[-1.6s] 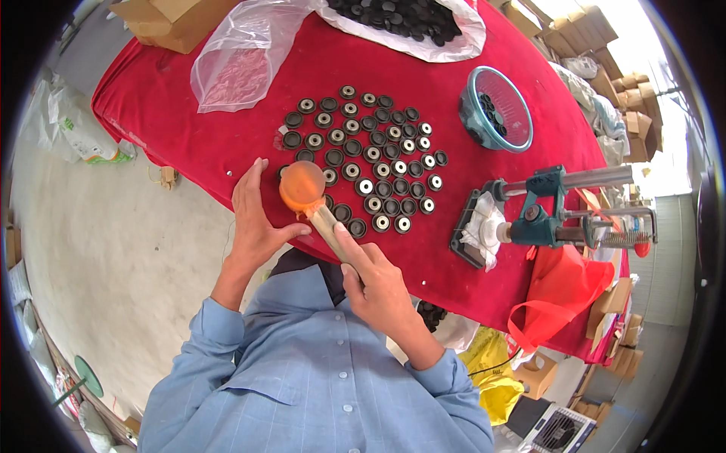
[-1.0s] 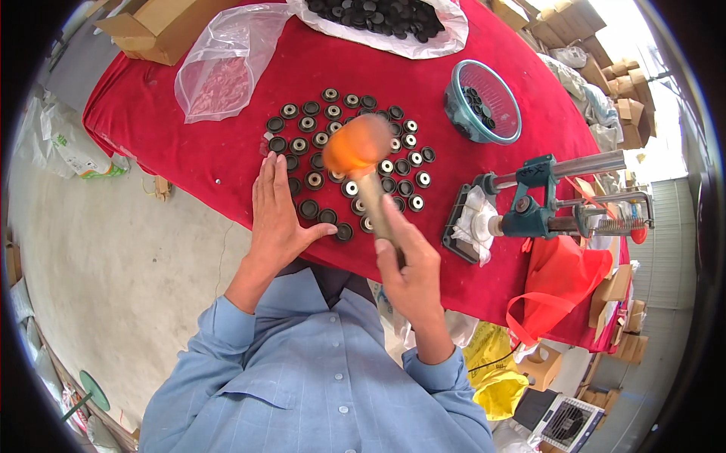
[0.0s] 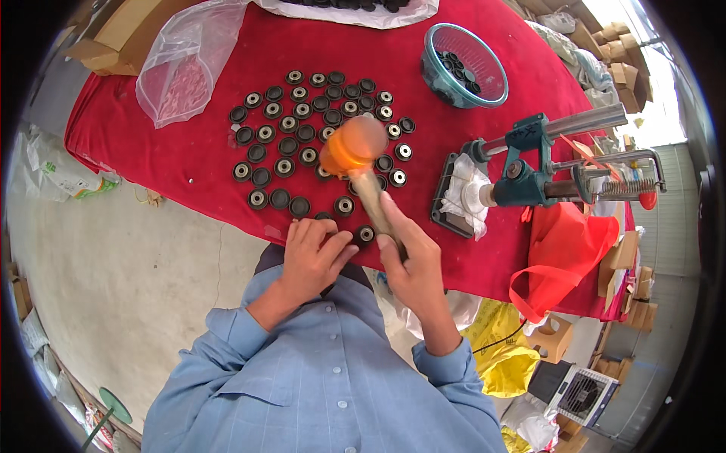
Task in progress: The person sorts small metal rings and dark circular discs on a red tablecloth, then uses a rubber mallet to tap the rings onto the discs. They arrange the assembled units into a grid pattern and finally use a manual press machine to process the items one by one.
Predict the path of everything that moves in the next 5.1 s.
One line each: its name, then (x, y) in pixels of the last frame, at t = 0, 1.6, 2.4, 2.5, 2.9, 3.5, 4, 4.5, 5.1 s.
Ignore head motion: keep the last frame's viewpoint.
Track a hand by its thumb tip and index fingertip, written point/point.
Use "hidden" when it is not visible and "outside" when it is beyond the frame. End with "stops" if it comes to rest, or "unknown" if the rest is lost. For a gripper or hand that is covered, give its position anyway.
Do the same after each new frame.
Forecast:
orange rubber mallet with wooden handle: (365, 183) (426, 192) (426, 133) (427, 118) (407, 97) (384, 105) (403, 144) (355, 154) (325, 128)
left hand: (350, 249)/(347, 235) (301, 206)/(255, 139) (306, 209)/(259, 143) (306, 210)/(259, 143) (306, 211)/(261, 142) (307, 211)/(260, 142) (309, 208)/(261, 141) (310, 207)/(262, 144) (294, 195)/(258, 146)
right hand: (384, 240)/(386, 191) (431, 257)/(445, 221) (433, 195)/(444, 157) (431, 182)/(441, 143) (424, 149)/(431, 112) (407, 177)/(414, 136) (417, 214)/(425, 171) (387, 225)/(388, 181) (355, 211)/(367, 162)

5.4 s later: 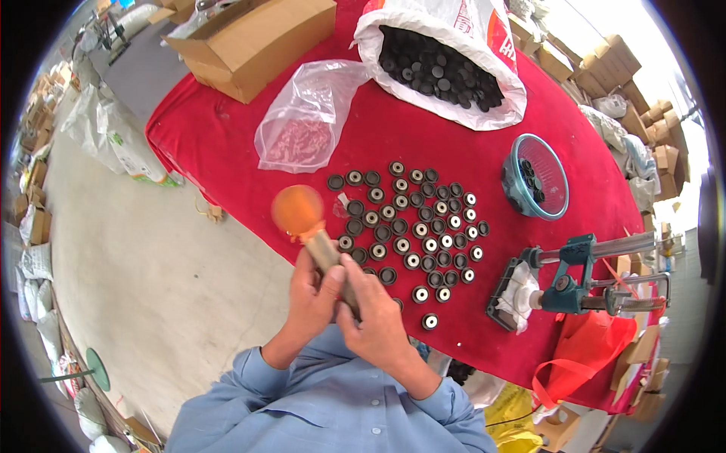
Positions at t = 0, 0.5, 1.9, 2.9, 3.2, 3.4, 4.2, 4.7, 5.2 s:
orange rubber mallet with wooden handle: (320, 247) (199, 142) (232, 144) stops
black round cap: (367, 276) (367, 276) hidden (393, 261) (387, 268) (346, 252) (344, 260) stops
black round cap: hidden (448, 274) (448, 274) (460, 288) (443, 289) (441, 292) hidden hidden (448, 295)
black round cap: hidden (433, 274) (433, 274) (433, 274) (433, 274) (433, 274) (436, 274) (446, 284) (428, 295)
black round cap: (392, 305) (392, 305) (402, 276) (404, 283) stops
left hand: (333, 265)/(328, 236) (203, 128)/(192, 139) (394, 286)/(387, 258) (390, 269)/(393, 252) (379, 271)/(385, 256) (340, 257)/(341, 244) (338, 273)/(348, 262) (321, 283)/(344, 265) (330, 276)/(342, 264)
right hand: (341, 307)/(348, 256) (411, 336)/(446, 305) (407, 299)/(431, 277) (453, 290)/(463, 281) (442, 299)/(447, 290) (441, 303)/(443, 294) (437, 284)/(448, 271) (442, 286)/(450, 276) (430, 304)/(434, 298)

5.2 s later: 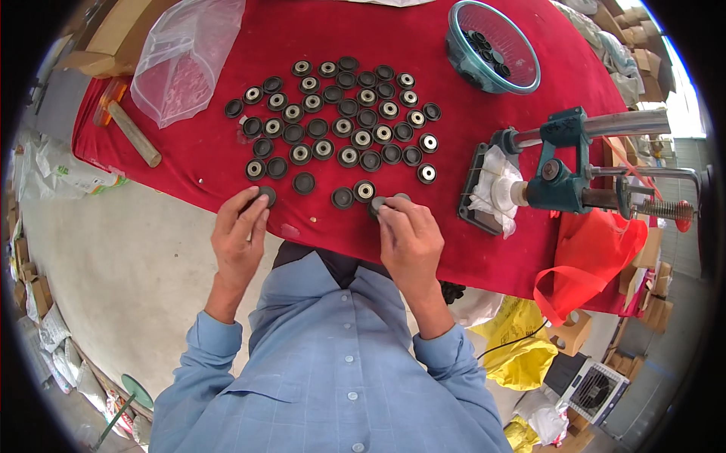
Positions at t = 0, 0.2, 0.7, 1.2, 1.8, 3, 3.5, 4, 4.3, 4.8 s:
black round cap: (265, 196) (266, 193) (267, 191) (280, 190) (287, 196) hidden (283, 199) stops
black round cap: (379, 206) (378, 209) (394, 204) (377, 209) stops
black round cap: (341, 198) (341, 198) (341, 198) (341, 198) (341, 198) (424, 171) (425, 174) (417, 175) hidden hidden
black round cap: (304, 182) (304, 182) (304, 182) (304, 182) (304, 182) (310, 201) (229, 166) (256, 168) stops
left hand: (261, 212)/(265, 196) (266, 207)/(265, 192) (270, 205)/(266, 186) (283, 204)/(283, 185) (273, 221)/(288, 195) (315, 204)/(315, 184) (235, 169)/(232, 155) (254, 187)/(260, 168) (246, 195)/(259, 170) (260, 183)/(262, 164)
right hand: (383, 216)/(384, 209) (379, 224)/(378, 217) (394, 215)/(398, 204) (381, 223)/(385, 213) (375, 234)/(375, 221) (427, 183)/(428, 170) (425, 205)/(423, 180) (424, 184)/(423, 164) (393, 169)/(392, 151) (382, 199)/(389, 179)

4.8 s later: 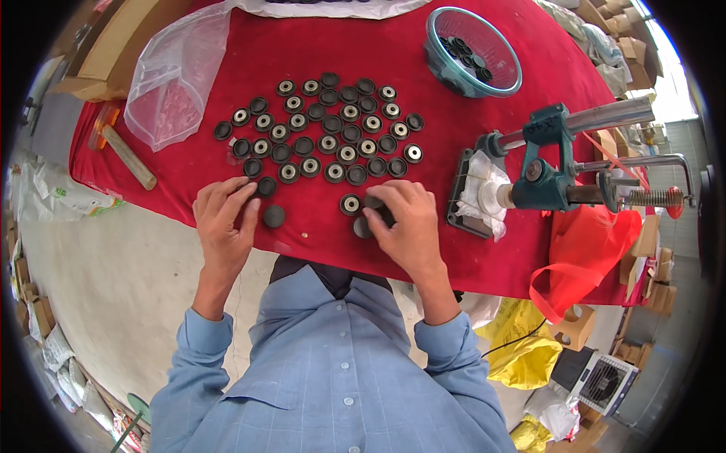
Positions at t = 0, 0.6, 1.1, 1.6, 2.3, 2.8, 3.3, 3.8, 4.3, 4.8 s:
black round cap: (267, 187) (261, 187) (285, 163) (279, 165) (287, 168) (292, 172) stops
black round cap: (356, 174) (357, 174) (350, 203) stops
black round cap: (377, 168) (377, 168) (377, 168) (377, 168) (377, 168) (378, 169) (343, 158) (333, 171) (336, 177) (337, 181)
left hand: (253, 202)/(253, 183) (267, 195)/(264, 176) (283, 174)/(284, 157) (276, 179)/(276, 162) (286, 185)/(290, 170) (287, 202)/(294, 176) (291, 212)/(294, 176) (295, 215)/(296, 177) (274, 163)/(282, 138) (276, 161)/(282, 143)
right hand: (371, 211)/(376, 191) (354, 184)/(359, 163) (358, 206)/(357, 196) (352, 228)/(352, 210) (365, 207)/(367, 193) (373, 179)/(377, 159) (343, 171)/(338, 158) (341, 179)/(334, 162) (346, 202)/(339, 178) (392, 172)/(397, 159)

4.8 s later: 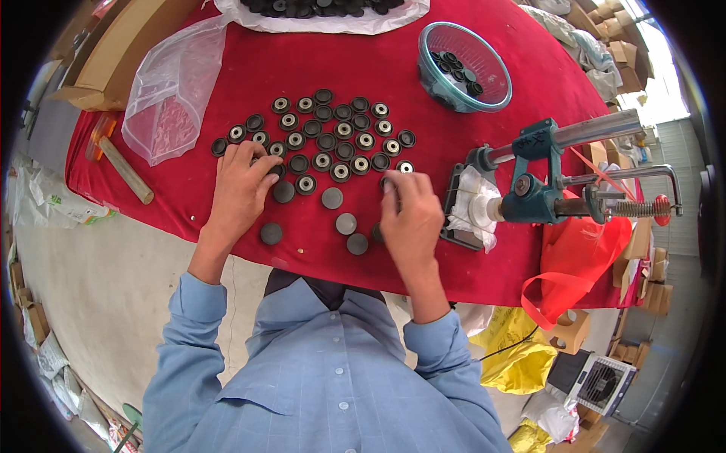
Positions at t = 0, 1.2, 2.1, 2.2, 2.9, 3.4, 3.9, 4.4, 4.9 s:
black round cap: (388, 183) (404, 167) stops
black round cap: (276, 171) (307, 186) stops
black round cap: (406, 138) (406, 138) (406, 138) (408, 139) (391, 144) (393, 147) stops
black round cap: (298, 164) (298, 164) (298, 164) (298, 164) (298, 165) (308, 161) (321, 160) (324, 169) hidden
black round cap: (379, 162) (379, 162) (379, 162) (379, 162) (379, 162) (379, 162) (379, 163) (367, 158) (360, 162)
left hand: (271, 178)/(277, 160) (297, 209)/(309, 192) (296, 226)/(308, 200) (297, 219)/(306, 195) (294, 175)/(294, 155) (307, 170)/(310, 150) (320, 178)/(327, 161) (319, 196)/(326, 173) (326, 173)/(332, 157)
right hand: (384, 189)/(389, 175) (404, 176)/(406, 168) (409, 150)/(414, 136) (405, 142)/(411, 129) (395, 157)/(393, 147) (397, 169)/(393, 149) (381, 171)/(380, 154) (370, 166)/(370, 153) (368, 176)/(362, 162)

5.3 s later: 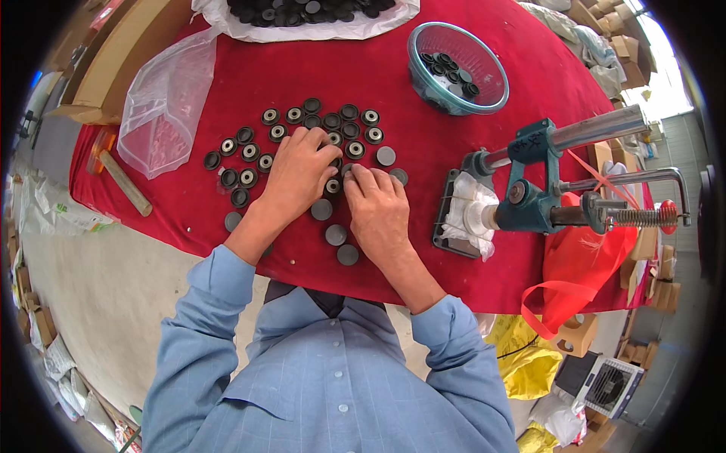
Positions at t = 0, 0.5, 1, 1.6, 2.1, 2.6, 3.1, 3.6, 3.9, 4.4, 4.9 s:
black round cap: (331, 164) (326, 169) (331, 184) (336, 186) (337, 186) hidden hidden hidden hidden hidden hidden
black round cap: (239, 197) (239, 197) (239, 197) (239, 197) (243, 196) (254, 200) (298, 146) (297, 153) (296, 153) (297, 155) hidden
black round cap: (229, 178) (229, 178) (229, 178) (229, 178) (229, 178) (229, 178) (233, 179) (230, 183) (235, 170) (250, 177) (250, 180)
black round cap: hidden hidden (313, 152) (313, 152) (313, 152) (313, 152) hidden hidden hidden (324, 154) (290, 154)
left hand: (330, 172)/(336, 154) (325, 173)/(319, 157) (239, 197)/(234, 188) (234, 208)/(226, 196) (247, 201)/(235, 189) (258, 208)/(248, 193) (241, 193)/(233, 170) (236, 190)/(229, 169) (243, 181)/(240, 164) (255, 199)/(258, 178) (256, 209)/(257, 184)
right hand: (352, 193)/(351, 177) (337, 181)/(335, 160) (340, 195)/(335, 184) (343, 208)/(338, 191) (347, 209)/(338, 192) (277, 203)/(268, 180) (297, 155)/(291, 141) (305, 172)/(293, 155) (311, 170)/(297, 152) (332, 158)/(332, 142) (293, 160)/(292, 146)

